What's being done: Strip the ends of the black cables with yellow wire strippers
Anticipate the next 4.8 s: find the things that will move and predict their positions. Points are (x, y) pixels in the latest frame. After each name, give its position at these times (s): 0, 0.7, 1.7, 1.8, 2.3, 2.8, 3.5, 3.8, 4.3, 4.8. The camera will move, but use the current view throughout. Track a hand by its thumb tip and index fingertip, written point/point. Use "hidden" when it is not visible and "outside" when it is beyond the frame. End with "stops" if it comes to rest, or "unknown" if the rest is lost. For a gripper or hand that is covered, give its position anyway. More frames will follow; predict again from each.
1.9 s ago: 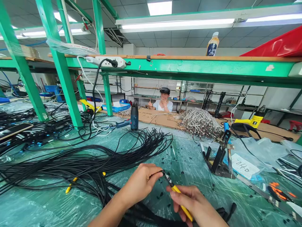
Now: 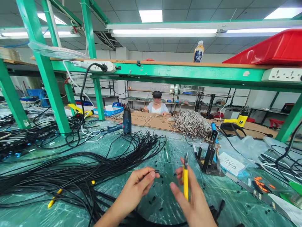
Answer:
yellow-handled wire cutters: (186, 177) (170, 181) (167, 182) (167, 182) (165, 184) (165, 184) (164, 184) (164, 185) (165, 184) (166, 189)
left hand: (156, 171)/(159, 179) (155, 170)/(158, 171) (155, 170)/(156, 169) (155, 171)/(156, 169) (155, 178)/(158, 172) (157, 176)/(158, 173) (156, 172)/(157, 181) (157, 174)/(156, 185) (157, 173)/(155, 185) (155, 171)/(155, 184)
right hand: (176, 181)/(179, 168) (170, 194)/(170, 173) (176, 200)/(170, 170) (175, 200)/(170, 170) (169, 200)/(169, 171) (169, 199)/(166, 175) (166, 201)/(166, 175) (167, 202)/(170, 172) (167, 200)/(169, 172) (161, 203)/(163, 203)

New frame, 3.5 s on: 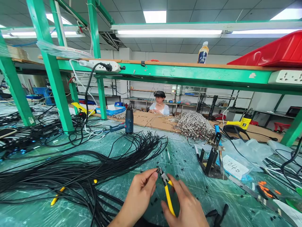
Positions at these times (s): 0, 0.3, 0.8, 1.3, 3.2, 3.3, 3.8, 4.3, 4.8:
yellow-handled wire cutters: (167, 185) (167, 186) (168, 186) (170, 191) hidden (178, 185) (174, 184) (172, 186) (169, 188)
black cable: (157, 171) (158, 173) (158, 172) (157, 171) (160, 178) (157, 171) (156, 171) (157, 173) (157, 176)
left hand: (160, 174)/(160, 183) (160, 176)/(160, 187) (160, 174)/(158, 187) (158, 172)/(159, 185) (160, 178)/(164, 185) (156, 173)/(163, 176) (156, 172)/(161, 177) (159, 173)/(163, 181) (160, 177)/(159, 191)
right hand: (168, 203)/(169, 176) (169, 205)/(173, 173) (169, 202)/(172, 174) (164, 205)/(166, 205) unknown

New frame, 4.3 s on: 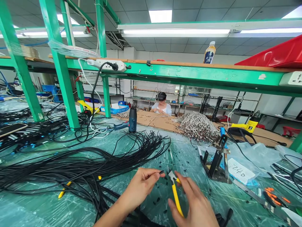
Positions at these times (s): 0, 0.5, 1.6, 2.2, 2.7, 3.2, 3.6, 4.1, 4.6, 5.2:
yellow-handled wire cutters: (175, 185) (173, 187) (170, 191) (172, 188) (172, 190) (173, 189) (172, 193) (171, 192) (170, 193) (168, 191)
black cable: (160, 172) (161, 175) (158, 172) (161, 175) (161, 177) (160, 178) (158, 179) (158, 180) (158, 181) (158, 178)
left hand: (162, 173)/(166, 180) (163, 176)/(162, 190) (158, 168)/(159, 179) (161, 172)/(162, 182) (161, 174)/(161, 182) (161, 174)/(160, 183) (159, 176)/(159, 184) (159, 176)/(158, 184) (160, 177)/(157, 184) (160, 174)/(158, 182)
right hand: (174, 199)/(174, 175) (182, 202)/(174, 172) (167, 206)/(164, 189) (180, 204)/(173, 173) (181, 206)/(173, 177) (183, 205)/(172, 176) (177, 215)/(169, 186) (184, 208)/(172, 178) (177, 214)/(168, 187) (172, 210)/(167, 185)

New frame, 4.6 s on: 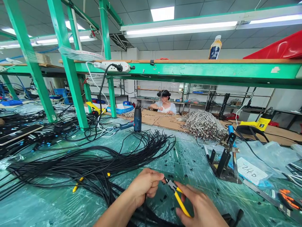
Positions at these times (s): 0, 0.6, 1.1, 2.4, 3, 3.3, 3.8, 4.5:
black cable: (165, 178) (164, 175) (166, 176) (165, 177) (165, 180) (166, 172) (166, 176) (165, 173)
right hand: (184, 211)/(175, 184) (178, 207)/(173, 183) (192, 212)/(178, 176) (181, 207)/(176, 184) (189, 204)/(179, 180) (176, 201)/(174, 198) (187, 201)/(179, 177) (176, 201)/(175, 194)

